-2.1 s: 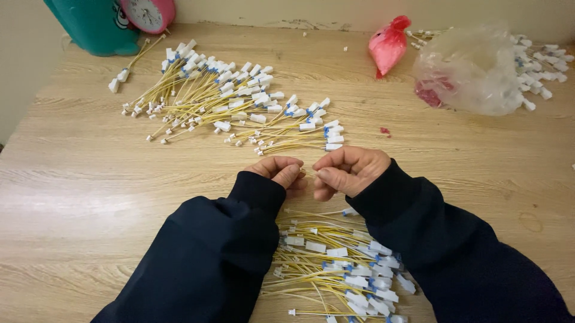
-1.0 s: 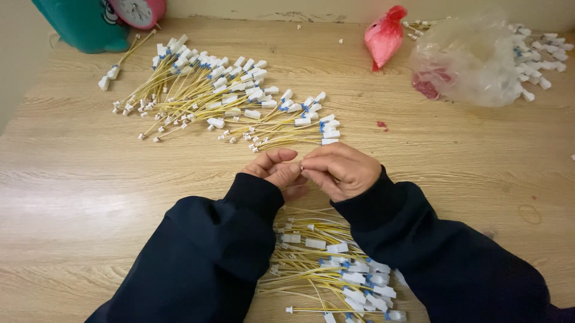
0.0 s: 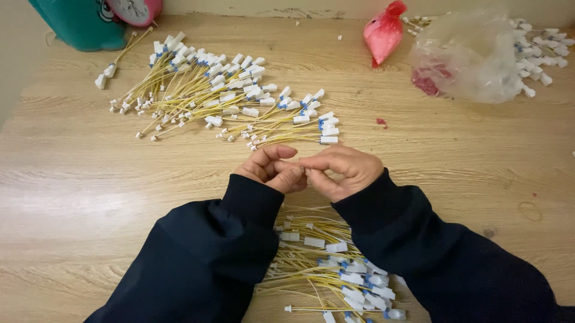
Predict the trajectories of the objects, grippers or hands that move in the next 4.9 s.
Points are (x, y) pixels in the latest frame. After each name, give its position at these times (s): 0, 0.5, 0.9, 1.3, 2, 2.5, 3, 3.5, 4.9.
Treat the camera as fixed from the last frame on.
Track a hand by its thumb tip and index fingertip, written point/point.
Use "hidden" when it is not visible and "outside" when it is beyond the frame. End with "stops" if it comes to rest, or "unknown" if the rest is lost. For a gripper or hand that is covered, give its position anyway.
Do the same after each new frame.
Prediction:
yellow wire with white connectors: (314, 170) (322, 167) (324, 171) (295, 143) (295, 149) stops
yellow wire with white connectors: hidden hidden hidden hidden (337, 176) (354, 154) (356, 149) (353, 162) (333, 171)
yellow wire with white connectors: hidden hidden hidden (321, 212) (330, 210) (341, 197) (338, 200) (334, 202) (330, 202)
left hand: (300, 169)/(294, 155) (296, 166)/(288, 143) (300, 168)/(291, 145) (266, 142)/(257, 134) (300, 170)/(307, 166) (302, 178)/(308, 169) (297, 168)/(294, 155) (297, 172)/(299, 163) (292, 175)/(292, 167)
right hand: (307, 170)/(303, 162) (312, 161)/(304, 152) (307, 167)/(302, 157) (313, 181)/(309, 176) (364, 174)/(357, 164) (396, 153)/(388, 148) (399, 151)/(394, 147) (393, 162)/(388, 152) (394, 132)/(391, 126)

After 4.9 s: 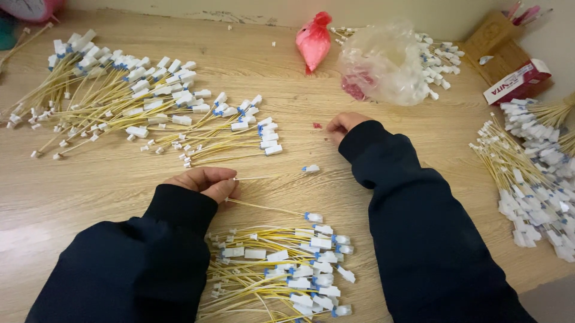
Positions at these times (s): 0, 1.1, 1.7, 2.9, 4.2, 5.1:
yellow wire with white connectors: (274, 176) (261, 179) (275, 177) (270, 175) (264, 181) (265, 179)
left hand: (232, 184)/(232, 175) (244, 184)/(243, 171) (237, 180)/(236, 170) (241, 174)/(240, 166) (237, 175)/(242, 176) (239, 174)/(243, 177)
right hand: (330, 134)/(327, 128) (249, 170)/(253, 172) (248, 176)/(249, 170) (254, 173)/(247, 177) (244, 176)/(240, 176) (248, 178)/(239, 173)

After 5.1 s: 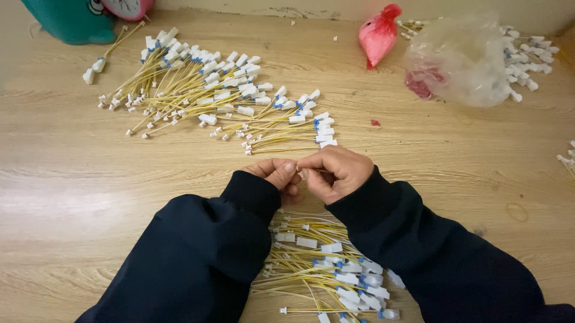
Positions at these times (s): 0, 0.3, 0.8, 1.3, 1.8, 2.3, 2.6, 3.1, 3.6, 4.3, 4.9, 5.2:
yellow wire with white connectors: (323, 172) (327, 173) (328, 173) (304, 148) (307, 155) (297, 154) stops
yellow wire with white connectors: hidden hidden hidden (322, 214) (322, 213) (326, 167) (327, 165) (327, 168) (331, 174) stops
left hand: (296, 165)/(298, 169) (296, 168)/(298, 171) (297, 168)/(301, 168) (273, 149)/(274, 150) (278, 150)/(271, 139) (293, 169)/(295, 162) (290, 166)/(292, 159) (289, 166)/(289, 168) (287, 169)/(288, 170) stops
right hand: (307, 170)/(299, 164) (307, 172)/(301, 161) (305, 167)/(302, 162) (312, 172)/(310, 165) (323, 212)/(329, 207) (335, 166)/(335, 163) (331, 167)/(334, 166) (340, 155)/(342, 149) (387, 124)/(379, 117) (381, 129)/(376, 125) (374, 130)/(377, 126) (371, 129)/(376, 134)

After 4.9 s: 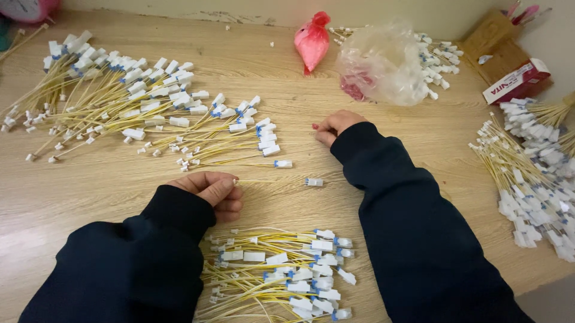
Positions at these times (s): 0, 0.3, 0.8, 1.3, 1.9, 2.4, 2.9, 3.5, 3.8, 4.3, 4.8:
yellow wire with white connectors: (277, 181) (277, 183) (265, 194) (267, 203) (271, 202) (269, 202) (274, 208) (265, 179) (267, 182) stops
left hand: (232, 182)/(235, 183) (234, 183)/(235, 183) (244, 190)/(242, 184) (247, 186)/(250, 185) (246, 184)/(248, 182) (243, 180)/(246, 177) (248, 189)/(247, 186) (238, 177)/(234, 163) (238, 176)/(240, 173) (240, 179)/(244, 182) (241, 180)/(244, 182)
right hand: (317, 133)/(319, 129) (314, 132)/(319, 136) (266, 199)/(267, 190) (245, 189)/(245, 185) (246, 188)/(244, 185) (243, 183)/(237, 179) (262, 187)/(243, 189) (252, 187)/(246, 176) (249, 184)/(243, 179) (246, 184)/(238, 178) (247, 185)/(242, 187)

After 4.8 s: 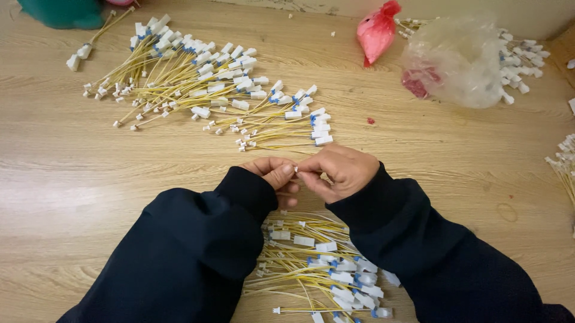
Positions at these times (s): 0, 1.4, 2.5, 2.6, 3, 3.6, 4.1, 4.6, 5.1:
yellow wire with white connectors: (321, 176) (318, 162) (292, 151) stops
left hand: (293, 167)/(294, 169) (285, 157)/(288, 160) (292, 166)/(294, 160) (294, 171)/(296, 165) (296, 177)/(294, 171) (277, 161)/(273, 166) (277, 161)/(273, 165) (275, 160)/(275, 156) (284, 167)/(287, 161)
right hand: (300, 172)/(295, 173) (313, 160)/(306, 145) (324, 185)/(328, 181) (324, 183)/(327, 179) (319, 176)/(317, 169) (373, 132)/(363, 115) (388, 133)/(386, 127) (381, 137)/(382, 131) (374, 136)/(375, 136)

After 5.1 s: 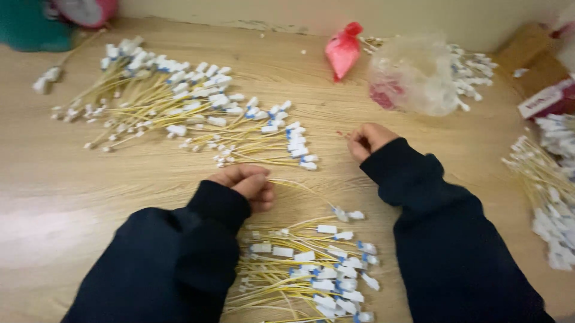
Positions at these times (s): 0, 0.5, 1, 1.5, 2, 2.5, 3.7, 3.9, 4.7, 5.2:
yellow wire with white connectors: (307, 189) (299, 198) (299, 201) (290, 193) (295, 181) (298, 179) (300, 185) (302, 185) (307, 184) (282, 163)
left hand: (264, 179)/(267, 173) (276, 185)/(280, 181) (279, 186)/(281, 186) (273, 179)/(275, 179) (263, 169)/(265, 167) (268, 176)/(269, 170) (270, 179)/(263, 168) (272, 181)/(265, 170) (278, 190)/(272, 168) (247, 160)/(238, 145)
right hand: (350, 145)/(351, 145) (279, 180)/(281, 181) (282, 187)/(282, 189) (282, 187)/(273, 179) (281, 186)/(275, 181) (281, 176)/(280, 173) (282, 179)/(273, 173) (284, 182)/(278, 177) (286, 186)/(283, 181) (289, 175)/(286, 172)

